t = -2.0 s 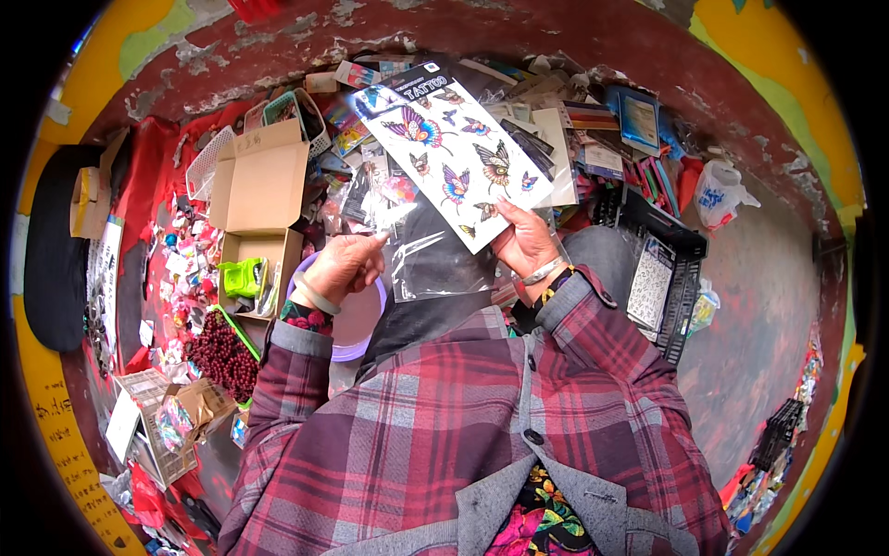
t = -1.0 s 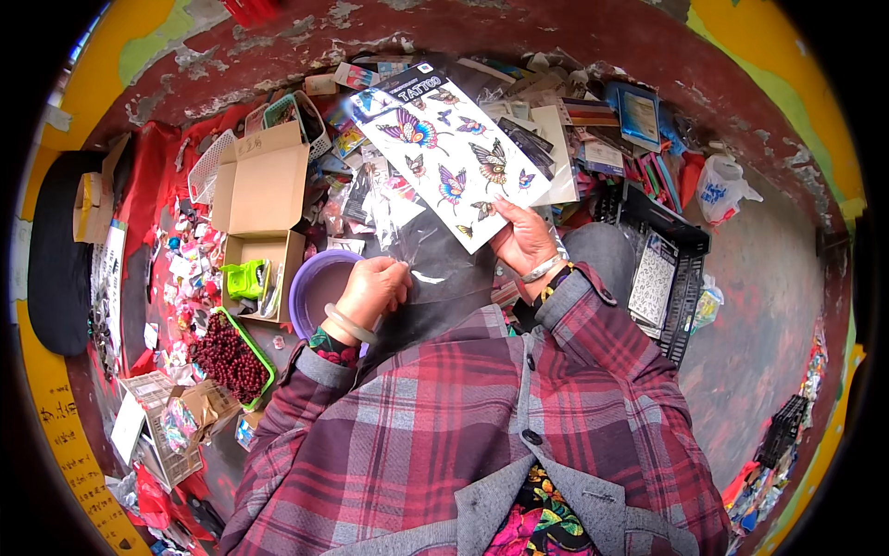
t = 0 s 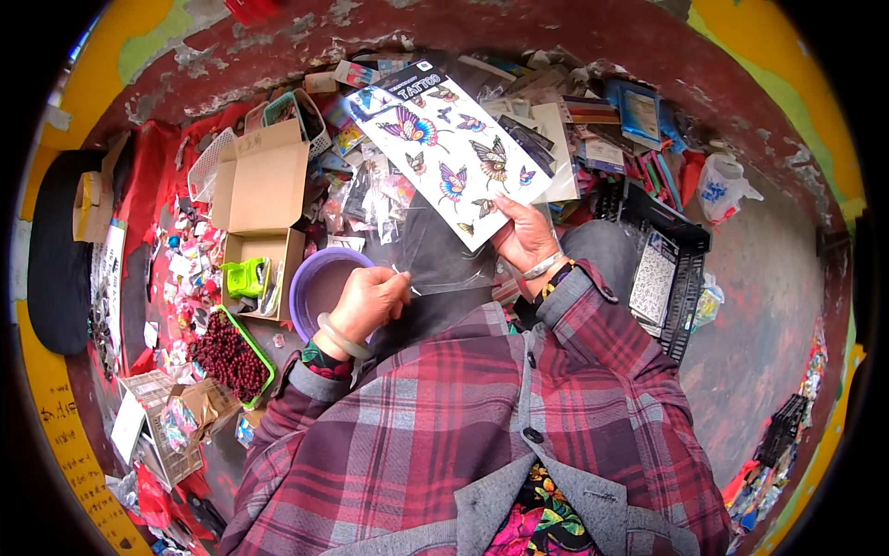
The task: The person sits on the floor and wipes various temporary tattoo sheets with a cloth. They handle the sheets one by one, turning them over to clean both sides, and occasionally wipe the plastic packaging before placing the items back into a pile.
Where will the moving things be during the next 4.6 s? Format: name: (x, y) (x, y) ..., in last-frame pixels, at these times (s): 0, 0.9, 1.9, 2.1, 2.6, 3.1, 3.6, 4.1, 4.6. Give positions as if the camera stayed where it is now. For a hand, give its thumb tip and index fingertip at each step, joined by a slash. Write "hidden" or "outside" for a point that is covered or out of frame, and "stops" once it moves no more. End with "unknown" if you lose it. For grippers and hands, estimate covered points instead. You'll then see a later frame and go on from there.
butterfly tattoo sheet with black back: (447, 150) (447, 151) (618, 121) (603, 198) (603, 296) (609, 270) (600, 271) stops
clear plastic sleeve: (444, 250) (446, 253) (475, 167) (449, 172) (486, 179) (484, 184) (472, 191) stops
left hand: (411, 274)/(405, 303) (391, 228)/(417, 210) (465, 203)/(463, 199) (514, 229)/(512, 220) (518, 219)/(512, 217) (510, 237)/(526, 217) (495, 249)/(481, 248) (482, 255)/(485, 249) (476, 261)/(483, 247)
right hand: (498, 192)/(488, 174) (497, 193)/(486, 176) (662, 203)/(649, 171) (688, 268)/(673, 233) (676, 311)/(660, 288) (683, 302)/(675, 277) (670, 301)/(661, 276) (667, 303)/(659, 276) (668, 305)/(660, 284)

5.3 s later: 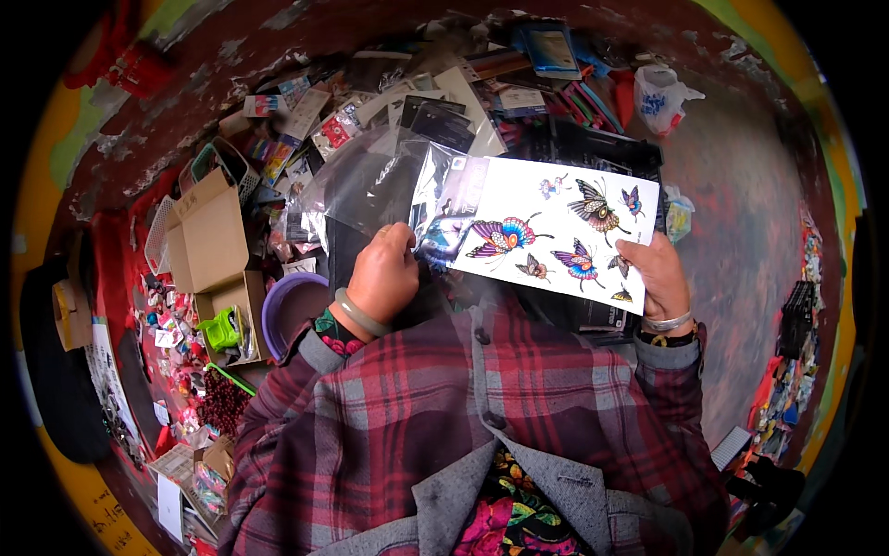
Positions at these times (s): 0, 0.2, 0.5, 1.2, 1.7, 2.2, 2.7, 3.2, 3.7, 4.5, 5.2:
butterfly tattoo sheet with black back: (539, 229) (537, 225) (533, 225) (508, 219) (561, 215) (586, 256) (589, 277) (582, 274) (579, 274) (558, 249) (496, 177)
clear plastic sleeve: (378, 188) (380, 187) (382, 181) (355, 211) (369, 211) (367, 234) (379, 236) (403, 277) (407, 280) (369, 241) (356, 104)
left hand: (406, 253)/(410, 242) (411, 251)/(415, 242) (410, 245)/(409, 232) (370, 185)/(382, 142) (381, 202)/(397, 182) (396, 238)/(429, 198) (390, 253)/(421, 201) (388, 265)/(417, 254) (393, 275)/(419, 267) (371, 216)/(382, 200) (394, 92)/(403, 68)
right hand: (621, 244)/(609, 226) (614, 247)/(601, 228) (605, 245)/(592, 223) (599, 243)/(592, 216) (663, 251)/(655, 226) (693, 303)/(688, 261) (687, 323)/(689, 285) (675, 319)/(672, 273) (674, 312)/(662, 271) (653, 292)/(643, 250) (557, 259)/(544, 210)

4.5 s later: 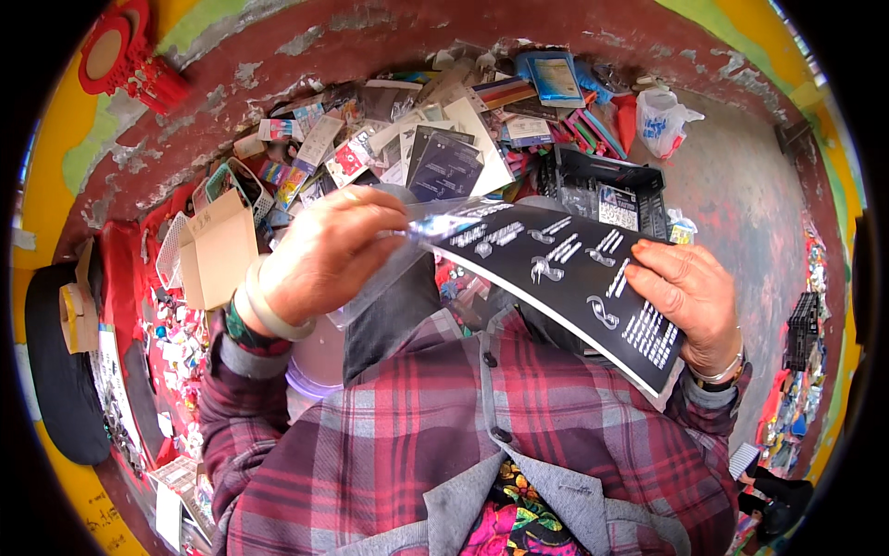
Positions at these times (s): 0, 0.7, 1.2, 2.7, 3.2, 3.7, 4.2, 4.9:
butterfly tattoo sheet with black back: (558, 271) (502, 206) (451, 189) (462, 210) (446, 204) (443, 205) (448, 213) (452, 218)
clear plastic sleeve: (386, 264) (374, 137) (389, 87) (458, 97) (426, 97) (408, 96) (426, 104) (429, 109)
left hand: (389, 242)/(399, 227) (409, 127)/(417, 104) (404, 120)/(413, 88) (422, 147)/(429, 108) (404, 152)/(407, 118) (397, 157)/(403, 125) (412, 158)/(414, 124) (414, 160)/(424, 129)
right hand: (648, 308)/(637, 269) (558, 281)/(545, 236) (491, 345)/(468, 277) (570, 106)/(562, 118) (517, 166)/(497, 150) (541, 141)/(551, 108) (543, 121)/(537, 110) (547, 108)/(545, 106)

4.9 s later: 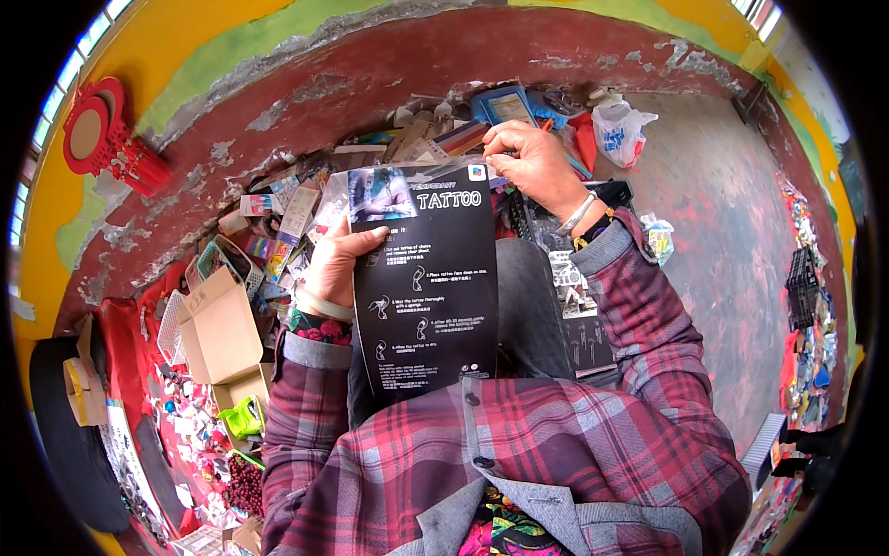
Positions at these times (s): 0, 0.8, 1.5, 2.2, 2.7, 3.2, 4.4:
butterfly tattoo sheet with black back: (425, 278) (426, 277) (427, 278) (426, 277) (413, 264) (426, 267) (442, 244)
clear plastic sleeve: (389, 181) (399, 185) (401, 186) (398, 186) (374, 176) (382, 175) (404, 163)
left hand: (382, 231)/(388, 200) (374, 230)/(382, 200) (376, 233)/(382, 203) (376, 232)/(379, 203) (355, 233)/(358, 202) (367, 223)/(368, 196) (385, 226)/(391, 193)
right hand: (495, 158)/(494, 156) (496, 166)/(494, 161) (487, 166)/(492, 158) (480, 178)/(475, 177) (488, 172)/(466, 197) (462, 200)/(439, 186) (489, 194)/(461, 183)

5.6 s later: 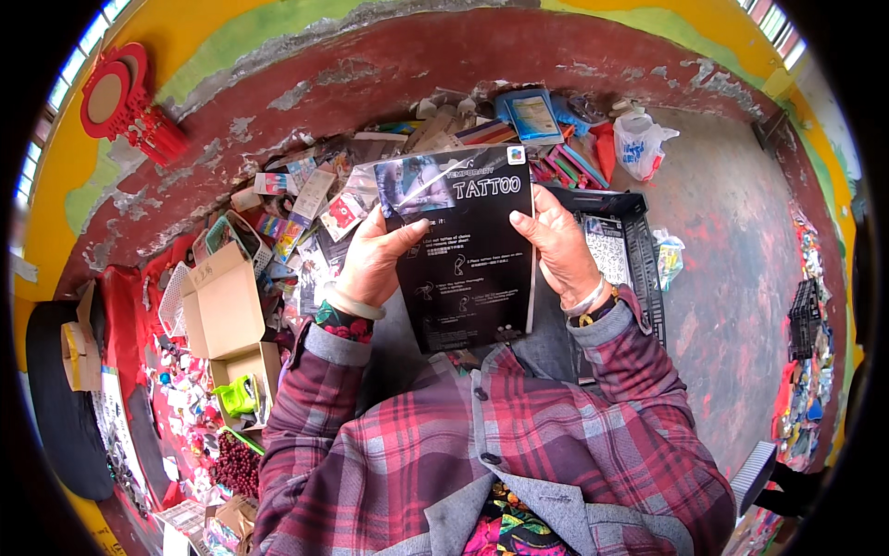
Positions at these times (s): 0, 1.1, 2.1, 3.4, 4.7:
butterfly tattoo sheet with black back: (463, 247) (496, 258) (496, 247) (495, 259) (504, 269)
clear plastic sleeve: (438, 174) (449, 159) (458, 156) (450, 161) (447, 197)
left hand: (423, 224)/(422, 192) (404, 225)/(412, 206) (420, 226)/(415, 187) (429, 182)/(425, 163) (448, 154)/(441, 167)
right hand: (516, 212)/(503, 189) (531, 188)/(509, 174) (520, 195)/(499, 181) (495, 206)/(477, 192) (493, 187)/(491, 197)

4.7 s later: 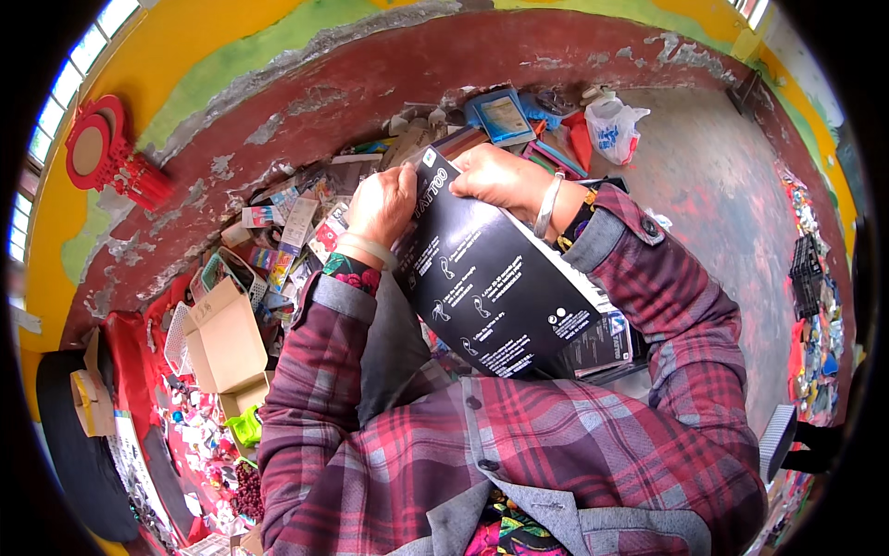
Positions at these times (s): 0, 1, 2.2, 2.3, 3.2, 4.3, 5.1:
butterfly tattoo sheet with black back: (479, 271) (495, 275) (514, 295) (510, 296) (478, 283) (467, 271) (416, 248)
clear plastic sleeve: (414, 208) (416, 224) hidden hidden (436, 283) (458, 291) (407, 231)
left hand: (410, 167)/(407, 180) (424, 166)/(415, 174) (452, 200)/(449, 193) (462, 205)/(462, 196) (437, 225)/(435, 212) (450, 222)/(455, 207) (239, 170)/(347, 143)
right hand: (455, 193)/(455, 202) (457, 202)/(454, 207) (459, 209)/(460, 211) (467, 204)/(469, 205) (508, 390)/(499, 317) (481, 267)/(482, 254) (500, 209)/(483, 193)

